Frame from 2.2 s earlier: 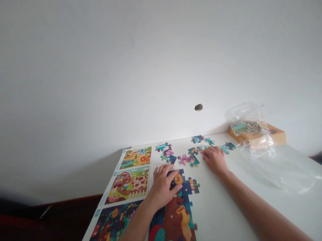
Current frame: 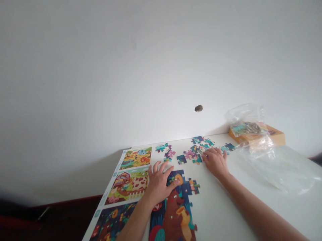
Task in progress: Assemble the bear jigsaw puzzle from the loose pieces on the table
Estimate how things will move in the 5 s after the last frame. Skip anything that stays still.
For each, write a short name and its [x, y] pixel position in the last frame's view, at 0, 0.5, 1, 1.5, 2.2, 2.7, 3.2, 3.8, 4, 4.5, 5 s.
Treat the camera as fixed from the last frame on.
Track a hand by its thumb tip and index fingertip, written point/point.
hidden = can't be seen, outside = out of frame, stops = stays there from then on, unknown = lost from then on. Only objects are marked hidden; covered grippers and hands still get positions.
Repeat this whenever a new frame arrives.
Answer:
turquoise and navy puzzle piece: [197, 140] [197, 140] [197, 140] [197, 140] [197, 140] [194, 144] [195, 144] [175, 167] stops
dark blue and purple puzzle piece: hidden hidden hidden hidden hidden hidden hidden [181, 168] [185, 163] [188, 164] [190, 166]
multicolored puzzle piece with brown back: [203, 153] [202, 152] [200, 149] [194, 155] hidden hidden hidden hidden hidden hidden hidden
left hand: [177, 181]/[175, 169] [179, 184]/[177, 170] [179, 184]/[177, 171] [179, 184]/[177, 171] [180, 185]/[181, 173] [180, 186]/[181, 173] [178, 182]/[179, 167] [173, 175]/[174, 161] [172, 173]/[172, 159] [170, 172]/[171, 159] [170, 173]/[173, 161]
right hand: [204, 155]/[203, 154] [203, 153]/[204, 151] [206, 150]/[205, 152] [196, 159]/[194, 151] [197, 146]/[195, 142] [194, 149]/[192, 143] [192, 144]/[195, 150] [181, 168]/[187, 178] [188, 164]/[187, 161] [192, 160]/[189, 159] [190, 160]/[190, 161]

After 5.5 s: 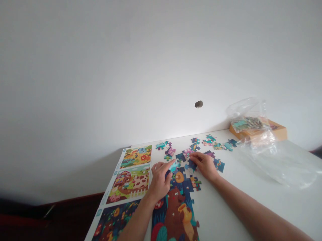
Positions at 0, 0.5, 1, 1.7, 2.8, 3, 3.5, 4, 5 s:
turquoise and navy puzzle piece: [174, 167] [177, 174] [178, 174] [180, 176] [177, 174] [177, 174] [176, 174] [175, 173] [179, 168]
dark blue and purple puzzle piece: [192, 163] [189, 163] [185, 166] [181, 165] [188, 154] stops
left hand: [171, 172]/[175, 160] [170, 172]/[174, 160] [175, 172]/[176, 160] [177, 172]/[177, 163] [180, 181]/[176, 169] [181, 181]/[176, 169] [178, 179]/[175, 169] [173, 178]/[174, 170] [171, 170]/[174, 168]
right hand: [191, 157]/[189, 157] [191, 162]/[186, 158] [187, 163]/[187, 156] [186, 166]/[183, 160] [195, 157]/[193, 151] [194, 157]/[193, 150] [185, 169]/[182, 162] [179, 182]/[177, 170] [184, 166]/[183, 164]

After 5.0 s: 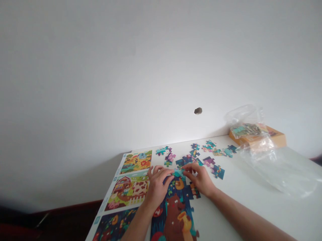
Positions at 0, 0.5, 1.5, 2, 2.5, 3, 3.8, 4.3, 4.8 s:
turquoise and navy puzzle piece: [179, 174] [176, 171] [176, 173] [178, 176] [188, 165] [191, 170] [186, 179] [186, 178] [188, 176]
left hand: [171, 176]/[174, 174] [168, 173]/[171, 173] [167, 173]/[171, 172] [170, 175]/[174, 175] [179, 189]/[180, 177] [179, 190]/[184, 184] [179, 183]/[183, 175] [180, 185]/[179, 179] [179, 187]/[181, 188]
right hand: [184, 172]/[183, 170] [192, 169]/[186, 162] [189, 174]/[181, 163] [184, 177]/[176, 171] [192, 167]/[191, 160] [195, 171]/[193, 164] [191, 177]/[189, 170] [191, 185]/[187, 171] [192, 180]/[191, 178]

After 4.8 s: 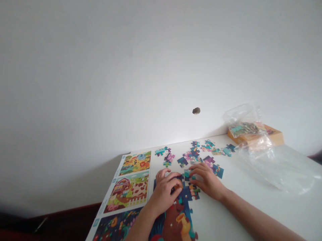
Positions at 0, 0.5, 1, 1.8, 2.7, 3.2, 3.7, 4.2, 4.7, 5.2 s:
turquoise and navy puzzle piece: [187, 176] [186, 178] [186, 179] [190, 174] [196, 167] [196, 167] [193, 167] stops
left hand: [179, 188]/[181, 188] [179, 188]/[182, 189] [180, 188]/[185, 186] [180, 187]/[185, 186] [181, 188]/[185, 187] [180, 188]/[185, 186] [181, 188]/[186, 185] [181, 188]/[186, 185] [180, 186]/[185, 182] [158, 172]/[147, 168]
right hand: [191, 180]/[190, 178] [190, 186]/[189, 183] [191, 185]/[189, 182] [192, 178]/[191, 175] [201, 167]/[196, 165] [201, 167]/[197, 168] [201, 169]/[197, 170] [201, 173]/[194, 171] stops

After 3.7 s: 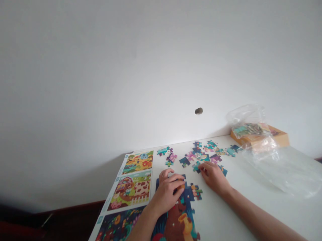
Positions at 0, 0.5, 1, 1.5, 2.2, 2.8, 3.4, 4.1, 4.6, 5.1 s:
left hand: [183, 187]/[188, 185] [183, 188]/[187, 186] [182, 186]/[186, 182] [160, 172]/[150, 168] [161, 174]/[147, 168] [159, 172]/[155, 167] [185, 207]/[188, 186] [188, 208]/[189, 188] [188, 207]/[189, 188] [186, 206]/[193, 198]
right hand: [204, 170]/[199, 171] [203, 173]/[196, 171] [202, 173]/[196, 172] [202, 173]/[196, 171] [204, 175]/[197, 173] [204, 175]/[197, 173] [197, 193]/[192, 185] [198, 205]/[192, 193] stops

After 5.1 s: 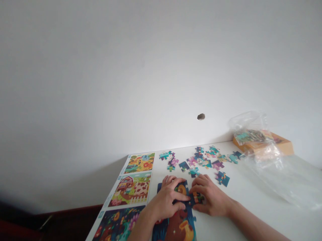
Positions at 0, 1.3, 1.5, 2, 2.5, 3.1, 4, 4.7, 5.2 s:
left hand: [184, 210]/[191, 202] [180, 210]/[194, 199] [183, 202]/[190, 193] [184, 202]/[188, 186] [183, 201]/[189, 188] [182, 201]/[188, 187] [182, 202]/[188, 188] [184, 203]/[188, 188] [186, 206]/[190, 187]
right hand: [195, 209]/[191, 197] [191, 197]/[196, 201] [194, 188]/[193, 190] [200, 181]/[195, 179] [194, 200]/[192, 196] [194, 197]/[193, 193] unknown

